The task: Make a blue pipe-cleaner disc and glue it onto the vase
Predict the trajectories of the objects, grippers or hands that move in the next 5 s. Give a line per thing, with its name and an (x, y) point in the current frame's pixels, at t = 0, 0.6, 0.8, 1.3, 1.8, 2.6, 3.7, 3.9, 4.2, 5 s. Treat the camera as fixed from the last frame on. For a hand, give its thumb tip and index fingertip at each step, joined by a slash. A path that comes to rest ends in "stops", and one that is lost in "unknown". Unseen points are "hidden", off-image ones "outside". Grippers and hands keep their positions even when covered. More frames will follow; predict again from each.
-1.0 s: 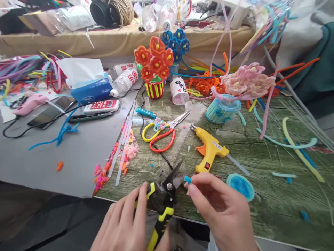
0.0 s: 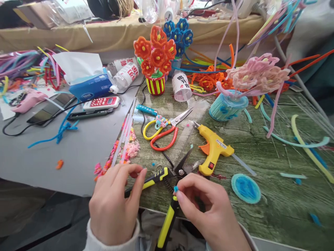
blue pipe-cleaner disc: (246, 188) (246, 188) (246, 188) (246, 188) (249, 182) (246, 181) stops
small blue pipe-cleaner snippet: (176, 189) (175, 186) (186, 183) hidden hidden hidden (278, 184) (278, 184) (278, 184) (276, 183)
left hand: (142, 173)/(141, 174) (151, 162)/(153, 165) (145, 163)/(146, 164) (201, 185)/(200, 190) (248, 178)/(243, 185) (243, 179)/(239, 183) (265, 195)/(270, 201) (251, 191)/(259, 194) (237, 181)/(241, 183) (238, 181)/(241, 182)
right hand: (177, 195)/(177, 201) (179, 189)/(177, 198) (190, 188)/(188, 195) (272, 200)/(265, 199) (280, 185)/(260, 186) (271, 182)/(251, 181) (277, 201)/(274, 203) (296, 202)/(294, 205) (303, 197)/(297, 190) (285, 185)/(277, 185)

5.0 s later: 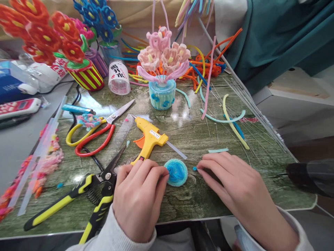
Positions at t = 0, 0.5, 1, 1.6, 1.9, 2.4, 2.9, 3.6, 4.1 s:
left hand: (165, 176)/(167, 176) (167, 175)/(168, 177) (166, 171)/(167, 174) (165, 169)/(167, 173) (164, 168)/(167, 174) (160, 172)/(163, 174) (164, 170)/(166, 174) (157, 171)/(162, 176) (159, 175)/(164, 175)
right hand: (202, 169)/(199, 170) (202, 167)/(197, 169) (195, 167)/(190, 172) (174, 164)/(180, 173) (171, 164)/(177, 174) (187, 174)/(182, 163) (178, 178)/(178, 164) (175, 187)/(171, 176) (183, 184)/(177, 176)

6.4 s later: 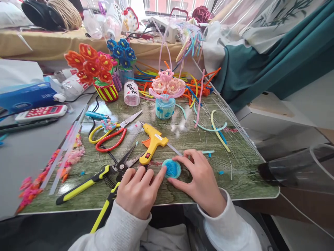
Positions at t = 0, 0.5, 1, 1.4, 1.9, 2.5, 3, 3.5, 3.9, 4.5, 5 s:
left hand: (155, 176)/(165, 167) (152, 176)/(164, 166) (158, 174)/(166, 168) (158, 167)/(164, 166) (165, 166)/(165, 168) (167, 163)/(166, 169) (167, 164)/(165, 170) (168, 177)/(164, 163) (167, 175)/(165, 163) stops
right hand: (172, 175)/(173, 161) (172, 175)/(174, 161) (172, 175)/(175, 161) (171, 176)/(174, 161) (171, 176)/(174, 161) (172, 176)/(174, 161) (171, 176)/(176, 162) (182, 169)/(181, 171) (176, 169)/(177, 170) (175, 166)/(177, 170) (173, 164)/(175, 169)

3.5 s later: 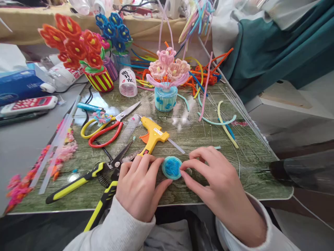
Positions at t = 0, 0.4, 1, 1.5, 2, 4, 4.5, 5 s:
left hand: (167, 176)/(163, 161) (167, 174)/(165, 161) (167, 174)/(166, 162) (166, 173)/(167, 162) (161, 171)/(162, 163) (158, 211)/(166, 215) (155, 170)/(160, 172) (49, 192)/(57, 185)
right hand: (184, 169)/(182, 171) (177, 167)/(178, 169) (176, 164)/(178, 169) (174, 162)/(175, 168) (176, 177)/(178, 156) (195, 182)/(190, 176) (175, 166)/(174, 169) (169, 167)/(174, 174)

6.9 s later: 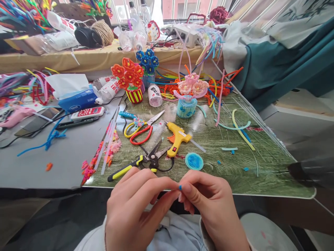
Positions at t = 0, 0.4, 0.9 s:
left hand: (171, 188)/(177, 188) (170, 189)/(178, 193) (178, 188)/(180, 195)
right hand: (178, 186)/(178, 198) (180, 185)/(179, 196) (208, 195)/(204, 190)

